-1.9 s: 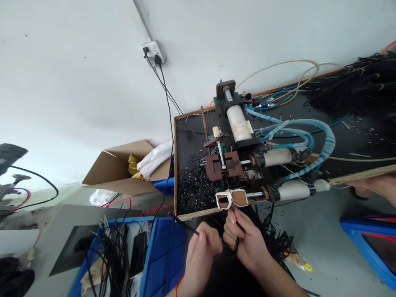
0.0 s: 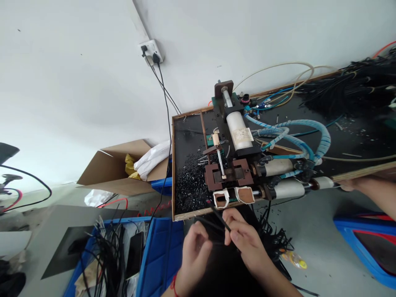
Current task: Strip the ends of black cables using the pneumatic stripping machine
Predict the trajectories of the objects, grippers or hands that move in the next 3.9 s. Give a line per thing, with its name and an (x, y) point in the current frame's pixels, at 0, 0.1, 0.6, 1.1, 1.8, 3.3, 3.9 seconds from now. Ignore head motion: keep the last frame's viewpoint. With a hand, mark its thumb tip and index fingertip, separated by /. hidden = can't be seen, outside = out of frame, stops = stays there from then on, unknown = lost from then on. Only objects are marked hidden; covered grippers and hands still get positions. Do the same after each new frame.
short black cable: (223, 220) (228, 215) (230, 220) (223, 231) (211, 249) (215, 259) hidden
short black cable: (213, 225) (218, 221) (221, 222) (237, 208) (232, 210) (253, 228) hidden
black cable bundle with yellow band: (272, 238) (272, 238) (272, 238) (272, 238) (272, 238) (272, 238) outside
left hand: (210, 239)/(211, 241) (223, 249)/(219, 242) (235, 267)/(228, 245) (234, 276)/(230, 241) (234, 268)/(230, 244) unknown
right hand: (231, 232)/(225, 247) (236, 230)/(227, 242) (242, 233)/(238, 249) (236, 204)/(232, 224) (233, 211)/(235, 227) (258, 234)/(253, 255) outside

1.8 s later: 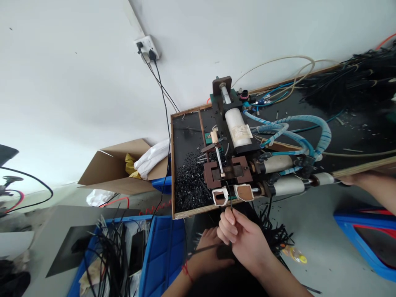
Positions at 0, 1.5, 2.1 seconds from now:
short black cable: (210, 247) (214, 257) hidden
short black cable: (231, 208) (253, 226) hidden
black cable bundle with yellow band: (272, 234) (272, 234) outside
right hand: (232, 209)/(234, 225) (258, 232)/(252, 252) outside

